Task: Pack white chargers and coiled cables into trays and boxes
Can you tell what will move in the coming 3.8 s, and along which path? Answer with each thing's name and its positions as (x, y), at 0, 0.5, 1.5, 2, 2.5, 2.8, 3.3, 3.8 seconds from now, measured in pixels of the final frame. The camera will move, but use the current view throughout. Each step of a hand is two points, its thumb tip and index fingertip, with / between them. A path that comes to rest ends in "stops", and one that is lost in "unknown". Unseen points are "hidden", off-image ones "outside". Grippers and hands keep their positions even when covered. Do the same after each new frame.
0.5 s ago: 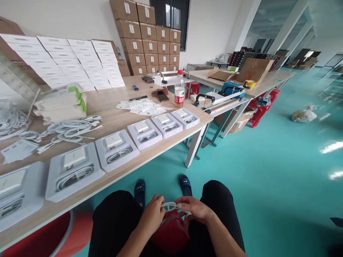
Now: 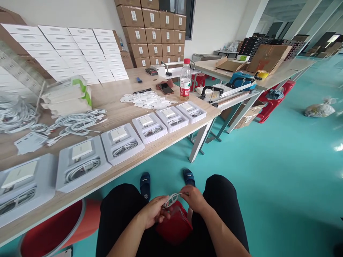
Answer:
left hand: (171, 194)/(169, 202) (174, 195)/(169, 203) (174, 190)/(169, 200) (173, 191)/(169, 200) (173, 190)/(172, 201) (174, 195)/(170, 198) (170, 196)/(173, 194) (174, 196)/(178, 196)
right hand: (181, 193)/(178, 195) (186, 202)/(185, 204) (177, 190)/(176, 193) (181, 188)/(177, 187) (179, 193)/(177, 193) (181, 194)/(176, 190) (179, 194)/(178, 199) (179, 187)/(179, 192)

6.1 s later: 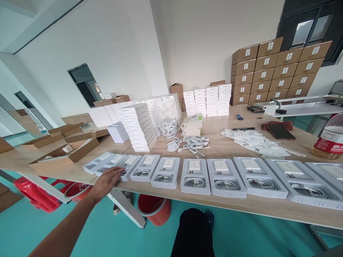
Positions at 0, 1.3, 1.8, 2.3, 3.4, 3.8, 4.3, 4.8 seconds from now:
coiled white cable: hidden hidden (187, 132) (270, 220) outside outside outside outside
left hand: (122, 171)/(125, 168) (196, 147)/(195, 142) (197, 140)/(195, 135) (252, 203)/(258, 203) outside outside outside outside

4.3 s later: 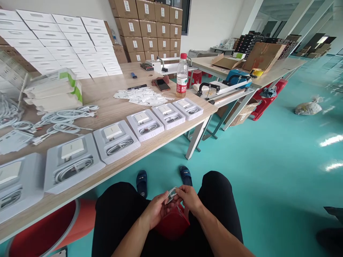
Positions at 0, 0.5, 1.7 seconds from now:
left hand: (172, 191)/(166, 201) (175, 199)/(169, 200) (172, 196)/(174, 198)
right hand: (175, 187)/(176, 194) (179, 194)/(173, 188) (174, 190)/(174, 194)

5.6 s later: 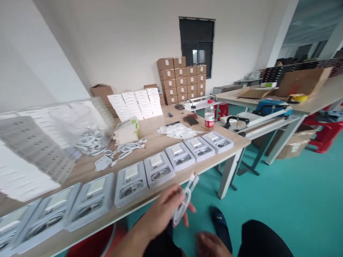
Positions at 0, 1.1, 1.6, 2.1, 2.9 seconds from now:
coiled white cable: (184, 202) (204, 236) (204, 238) (205, 234) (203, 236)
left hand: (181, 187)/(182, 196) (204, 226)/(201, 238) (206, 226)/(200, 242) (208, 239)/(203, 243) (199, 235)/(198, 241)
right hand: (205, 226)/(199, 233) (214, 240)/(212, 241) (209, 230)/(208, 234) (218, 235)/(211, 218) (212, 238)/(210, 242)

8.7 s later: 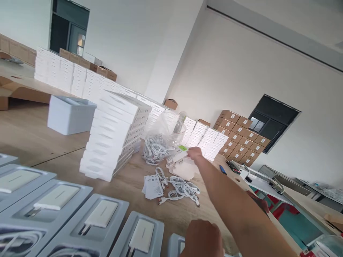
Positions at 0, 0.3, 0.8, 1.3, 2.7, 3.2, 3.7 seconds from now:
white and green flat retail box: hidden (205, 157) outside outside outside outside outside
white tray with charger and cable: (180, 248) (180, 248) (180, 248) outside outside hidden hidden
left hand: (219, 247)/(214, 239) (217, 230)/(212, 226) (217, 219)/(207, 208) outside/(208, 214) (230, 229)/(225, 223) (228, 230)/(223, 219) (229, 235)/(227, 226)

